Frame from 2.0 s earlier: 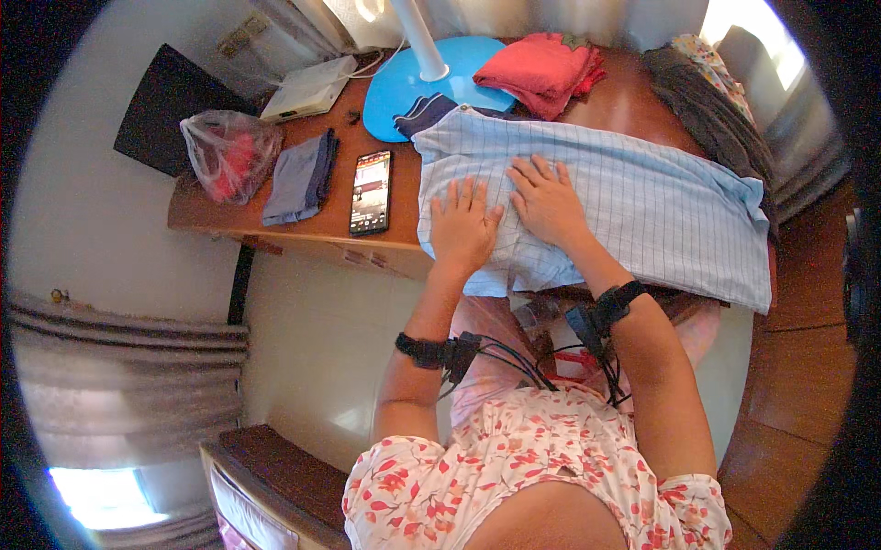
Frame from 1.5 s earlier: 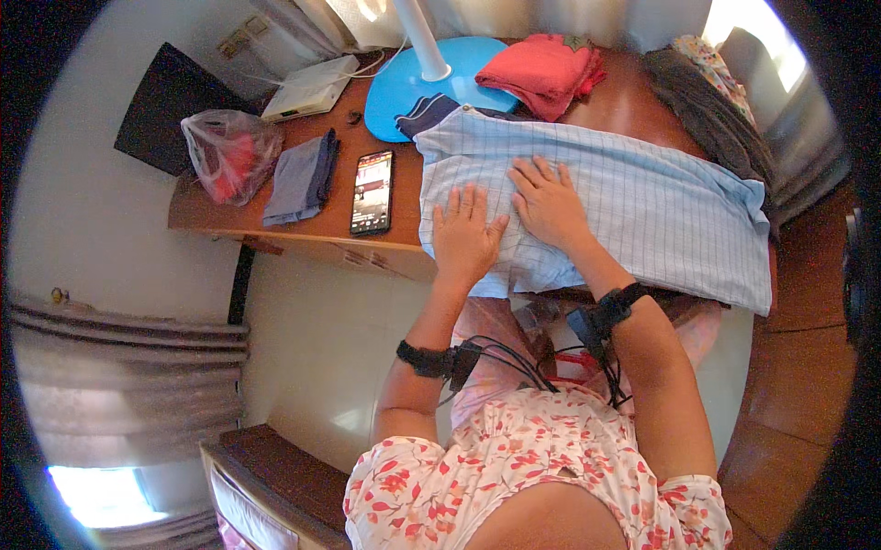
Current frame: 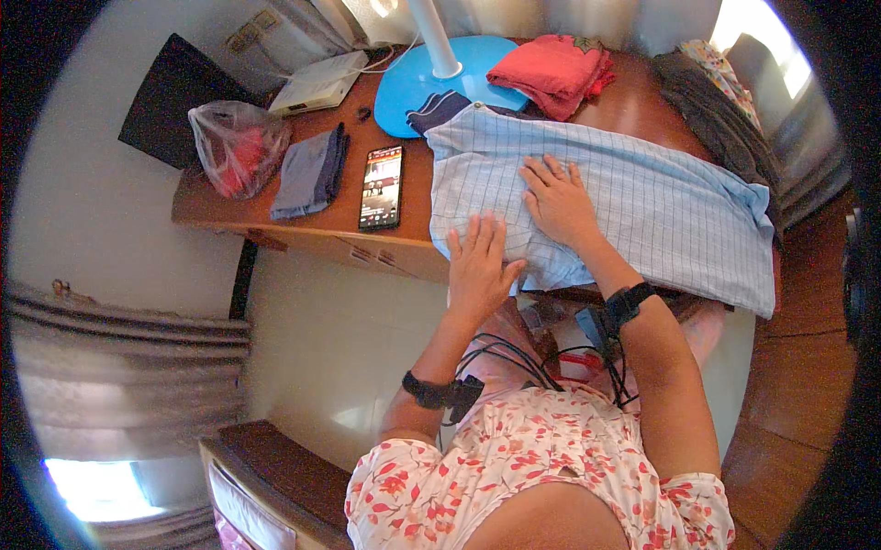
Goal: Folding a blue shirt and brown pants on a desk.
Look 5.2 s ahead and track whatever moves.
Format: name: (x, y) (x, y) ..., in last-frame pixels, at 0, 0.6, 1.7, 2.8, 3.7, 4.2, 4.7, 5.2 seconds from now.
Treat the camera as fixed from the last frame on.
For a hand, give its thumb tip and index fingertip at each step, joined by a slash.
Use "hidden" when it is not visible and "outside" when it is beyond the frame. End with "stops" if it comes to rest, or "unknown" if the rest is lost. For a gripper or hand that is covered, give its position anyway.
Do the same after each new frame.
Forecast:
left hand: (517, 255)/(496, 224) (476, 261)/(468, 261) (484, 285)/(482, 283) (473, 292)/(472, 294) (442, 277)/(437, 256) (441, 279)/(437, 260) (441, 282)/(443, 266) (446, 282)/(453, 272)
right hand: (527, 196)/(527, 169) (533, 198)/(532, 172) (551, 228)/(549, 220) (544, 241)/(542, 218) (526, 328)/(528, 303) (502, 329)/(511, 307) (493, 330)/(502, 302) (498, 322)/(497, 294)

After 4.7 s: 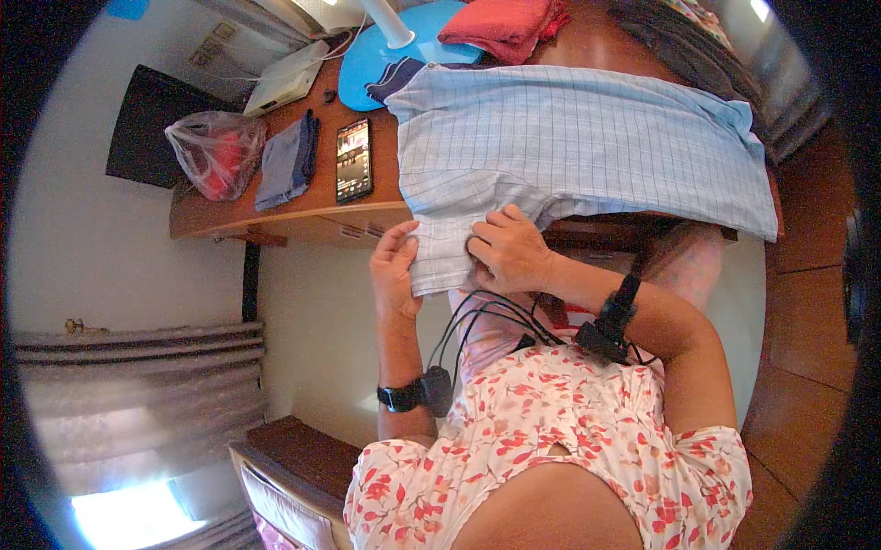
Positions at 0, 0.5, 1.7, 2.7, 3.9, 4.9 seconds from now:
light blue striped shirt: (578, 143) (578, 142) (574, 146) (581, 144) (573, 134) (562, 127)
left hand: (416, 240)/(415, 224) (421, 239)/(426, 228) (409, 260)/(416, 250) (476, 147)/(475, 129) (485, 142)/(463, 122) (480, 133)/(459, 113)
right hand: (477, 282)/(480, 251) (481, 274)/(475, 245) (530, 262)/(527, 255) (542, 145)/(551, 124) (553, 162)/(573, 141) (567, 135)/(571, 124)

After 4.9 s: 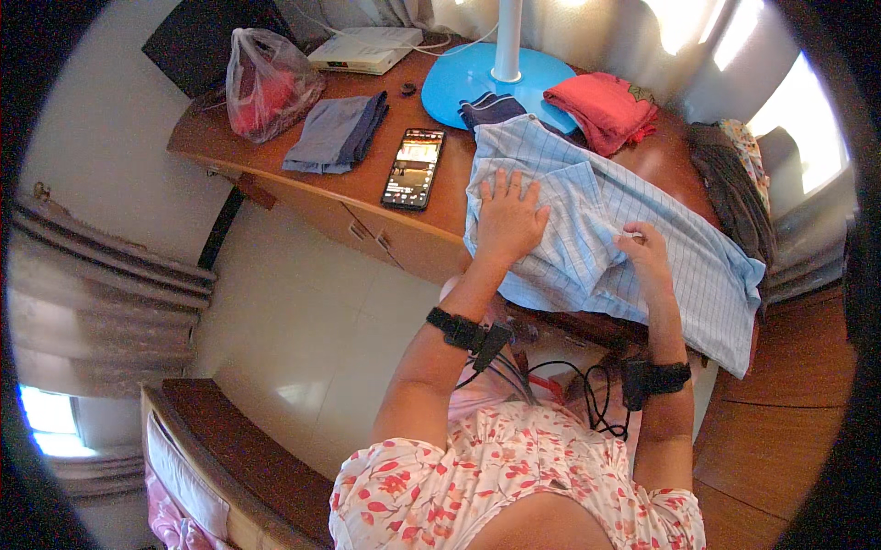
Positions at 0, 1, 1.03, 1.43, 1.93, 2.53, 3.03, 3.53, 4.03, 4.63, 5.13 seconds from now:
left hand: (547, 209)/(534, 181) (545, 205)/(532, 177) (544, 204)/(532, 176) (543, 206)/(530, 178) (527, 199)/(509, 170) (562, 206)/(560, 180) (424, 144)/(393, 125) (436, 148)/(408, 113) (433, 149)/(403, 109) (431, 145)/(402, 107) (565, 231)/(565, 207)
right hand: (618, 242)/(624, 233) (629, 238)/(626, 230) (630, 239)/(627, 231) (578, 222)/(591, 191) (554, 247)/(578, 211) unknown

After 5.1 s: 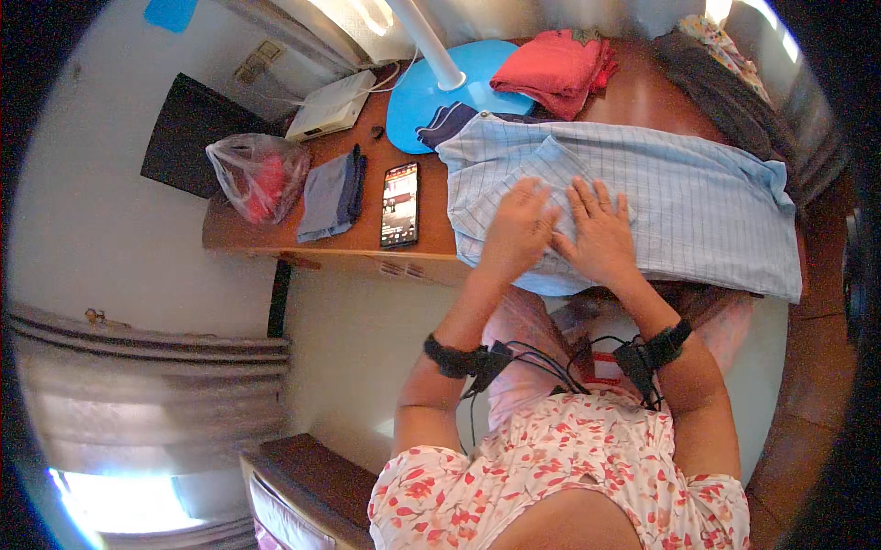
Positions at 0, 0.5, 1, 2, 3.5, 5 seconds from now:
left hand: (553, 214)/(546, 190) (527, 197)/(505, 172) (544, 198)/(529, 170) (474, 265)/(476, 277) (540, 322)/(528, 292) (471, 319)/(510, 277)

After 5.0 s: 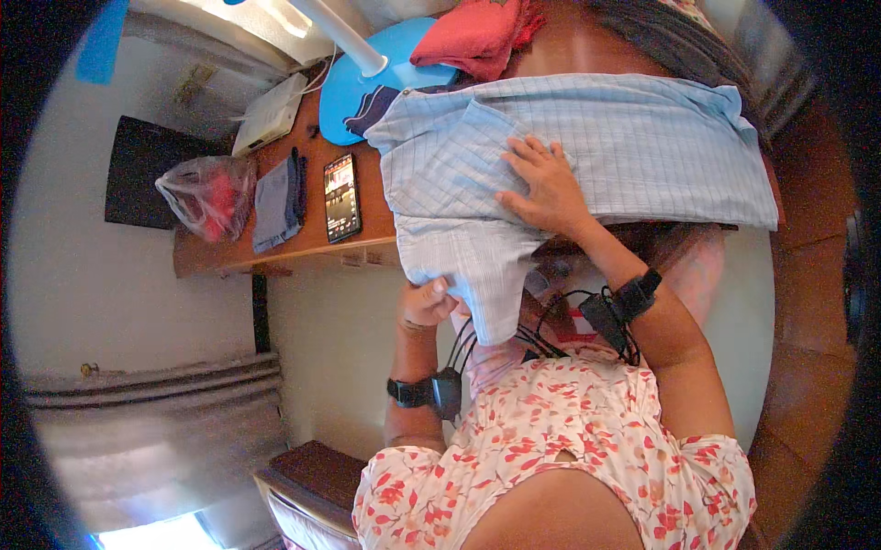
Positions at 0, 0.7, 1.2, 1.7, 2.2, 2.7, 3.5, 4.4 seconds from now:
left hand: (416, 298)/(452, 248) (436, 160)/(444, 154) (449, 174)/(442, 173) (433, 170)/(430, 173) (446, 173)/(432, 178) (430, 185)/(426, 188) (462, 157)/(453, 153) (459, 125)/(455, 126)
right hand: (502, 194)/(510, 155) (522, 163)/(534, 129) (528, 167)/(537, 156) (566, 158)/(568, 156) (549, 167)/(555, 167) (548, 164)/(559, 173) (559, 160)/(562, 153) (553, 164)/(557, 158)

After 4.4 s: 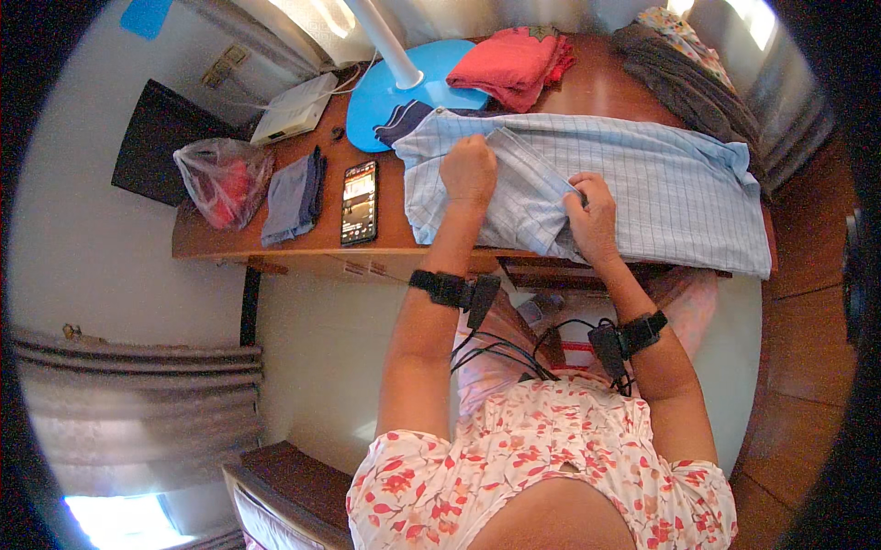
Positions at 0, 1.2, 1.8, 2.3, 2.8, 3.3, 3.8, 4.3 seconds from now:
left hand: (484, 148)/(479, 148) (387, 186)/(356, 188) (512, 200)/(498, 173) (535, 210)/(522, 180) (480, 190)/(453, 169) (511, 204)/(494, 176) (529, 211)/(518, 181) (490, 196)/(470, 174)
right hand: (569, 198)/(573, 193) (545, 217)/(546, 185) (549, 217)/(543, 185) (551, 220)/(544, 185) (549, 220)/(543, 186) (550, 221)/(543, 187) (551, 218)/(543, 185) (539, 214)/(541, 185)

